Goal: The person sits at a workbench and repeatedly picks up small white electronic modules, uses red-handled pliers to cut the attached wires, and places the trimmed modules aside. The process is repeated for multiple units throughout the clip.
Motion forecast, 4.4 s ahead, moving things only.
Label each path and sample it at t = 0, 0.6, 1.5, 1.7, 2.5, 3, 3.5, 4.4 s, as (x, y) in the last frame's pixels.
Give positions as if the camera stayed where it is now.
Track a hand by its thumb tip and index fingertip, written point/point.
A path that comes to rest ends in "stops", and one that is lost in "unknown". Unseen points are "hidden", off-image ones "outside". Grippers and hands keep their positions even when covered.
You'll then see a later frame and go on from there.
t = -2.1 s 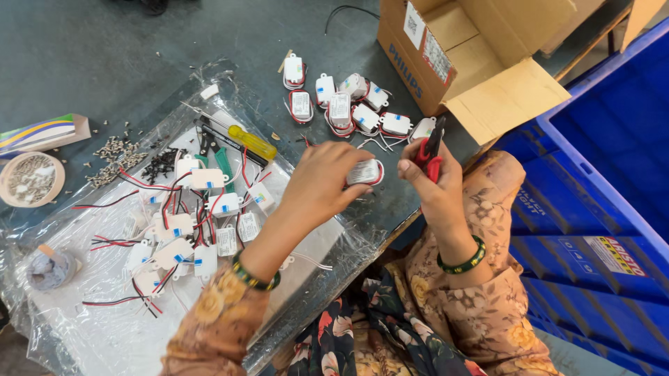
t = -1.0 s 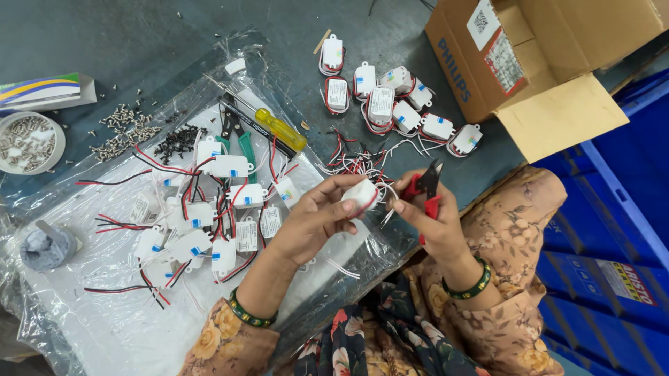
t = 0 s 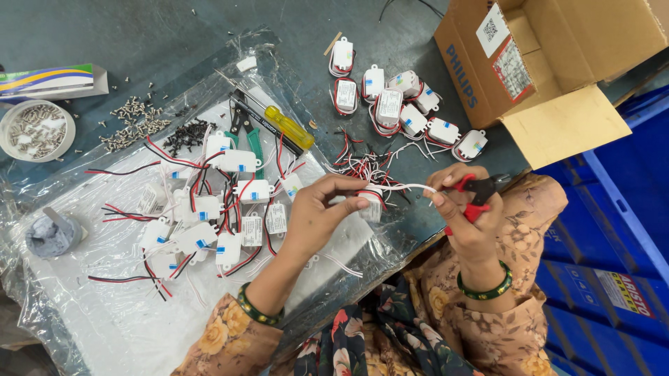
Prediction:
red-handled cutting pliers: (475, 194) (513, 179) (422, 200) (403, 202) (418, 181) (412, 159) (413, 169) (384, 200)
white wired electronic module: (370, 204) (365, 167) (307, 175) (303, 169) (318, 214) (327, 243) hidden hidden
left hand: (364, 202)/(365, 184) (291, 156)/(294, 157) (218, 142)/(217, 143) (237, 144)/(193, 125) (361, 193)/(365, 185) (360, 193)/(377, 190) (369, 197)/(378, 203) (350, 182)/(360, 182)
right hand: (433, 198)/(449, 183) (465, 180)/(489, 170) (403, 203)/(410, 195) (389, 205)/(394, 192) (394, 189)/(400, 182) (396, 174)/(398, 163) (389, 184)/(395, 175) (380, 215)/(371, 190)

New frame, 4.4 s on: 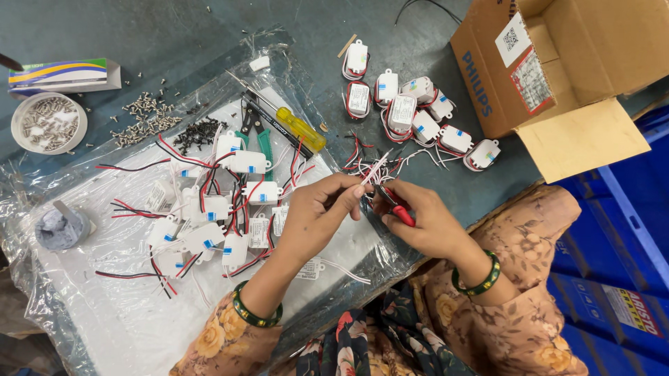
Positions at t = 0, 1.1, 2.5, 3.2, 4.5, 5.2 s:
red-handled cutting pliers: (393, 207) (382, 203) (396, 188) (386, 189) (380, 204) (378, 201)
white wired electronic module: hidden hidden (295, 171) (278, 190) hidden hidden
left hand: (359, 188)/(369, 188) (357, 182)/(356, 186) (208, 135)/(222, 136) (355, 185)/(359, 162) (351, 184)/(352, 172) (353, 185)/(353, 175)
right hand: (388, 221)/(380, 196) (378, 220)/(379, 214) (379, 198)/(378, 192) (373, 195)/(371, 191) (373, 221)/(365, 200) (369, 217)/(365, 198)

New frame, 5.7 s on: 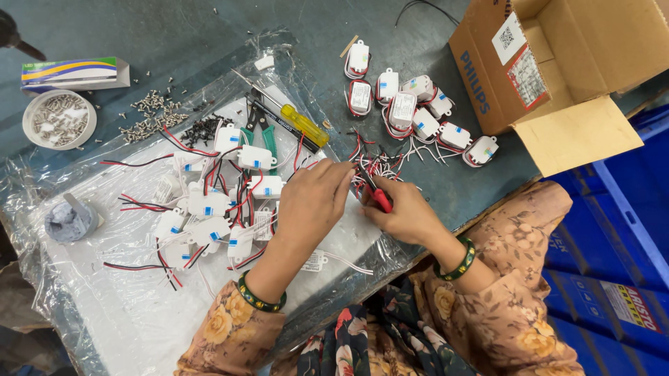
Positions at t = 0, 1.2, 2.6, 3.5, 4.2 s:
red-handled cutting pliers: (375, 192) (505, 172) (481, 175) (403, 244) (410, 219)
white wired electronic module: (360, 96) (372, 95) (405, 169) (330, 210) (349, 212)
left hand: (352, 176)/(350, 168) (376, 110)/(374, 72) (337, 168)/(333, 164) (327, 169)/(318, 167) (383, 203)/(369, 185)
right hand: (366, 211)/(371, 200) (480, 176)/(481, 168) (449, 175)/(460, 164) (390, 256)/(386, 233) (397, 231)/(391, 209)

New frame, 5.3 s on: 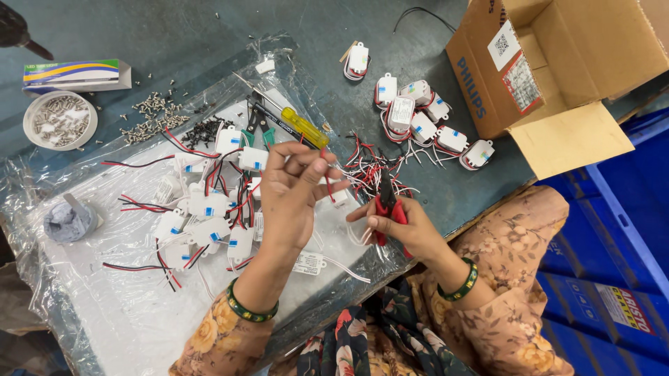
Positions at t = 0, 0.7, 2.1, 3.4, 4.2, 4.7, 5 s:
red-handled cutting pliers: (388, 204) (427, 215) (428, 168) (379, 209) (381, 190) (453, 188) (482, 185)
white wired electronic module: (337, 192) (331, 181) (289, 187) hidden hidden (275, 182) (298, 192)
left hand: (319, 163)/(308, 152) (273, 143)/(262, 142) (350, 186)/(359, 181) (351, 198)/(350, 185) (349, 177)/(347, 173) (205, 142)/(215, 130) (246, 153)/(242, 116)
right hand: (373, 219)/(368, 219) (394, 219)/(399, 214) (399, 182)/(403, 164) (365, 225)/(356, 205) (364, 207)/(368, 204) (435, 203)/(425, 183) (469, 197)/(456, 180)

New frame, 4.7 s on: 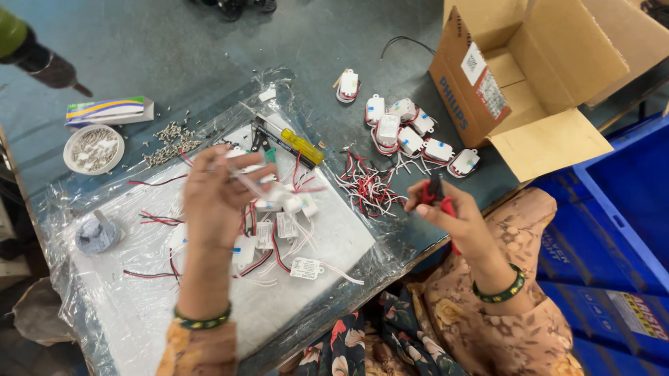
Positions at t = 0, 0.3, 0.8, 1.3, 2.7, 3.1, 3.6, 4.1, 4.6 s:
red-handled cutting pliers: (437, 196) (465, 193) (464, 196) (432, 211) (457, 211) (404, 253) (393, 231) (394, 230) (390, 223)
white wired electronic module: (280, 195) (298, 202) stops
white wired electronic module: (388, 127) (388, 127) (399, 132) (389, 210) (379, 202) (345, 240) (363, 252) stops
left hand: (220, 158)/(228, 149) (251, 164)/(247, 134) (390, 146)/(410, 124) (383, 219)/(391, 197) (311, 180)/(317, 179) (323, 184)/(329, 185) (365, 209)/(368, 211) stops
right hand: (421, 210)/(413, 193) (453, 204)/(443, 190) (449, 203)/(445, 190) (406, 220)/(411, 209) (439, 223)/(437, 209) (389, 270)/(385, 260) (389, 235)/(386, 208) (394, 235)/(392, 207) (385, 231)/(391, 220)

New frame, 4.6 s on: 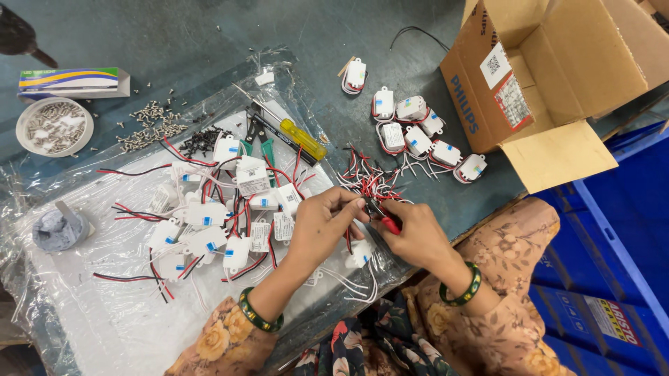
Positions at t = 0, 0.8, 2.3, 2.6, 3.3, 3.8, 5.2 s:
red-handled cutting pliers: (383, 217) (385, 254) (386, 238) (422, 210) (407, 201) (419, 195) (384, 232)
white wired electronic module: (359, 254) (330, 222) hidden (316, 227) hidden hidden hidden
left hand: (359, 202)/(363, 204) (290, 160)/(300, 159) (361, 232)/(351, 231) (323, 187)/(330, 191) (342, 206)/(357, 198) (358, 222)/(376, 219) (361, 214)/(358, 209)
right hand: (378, 225)/(384, 213) (379, 275)/(365, 268) (378, 262)/(368, 248) (401, 227)/(394, 212) (400, 223)/(378, 203) (424, 207)/(391, 192) (377, 244)/(362, 215)

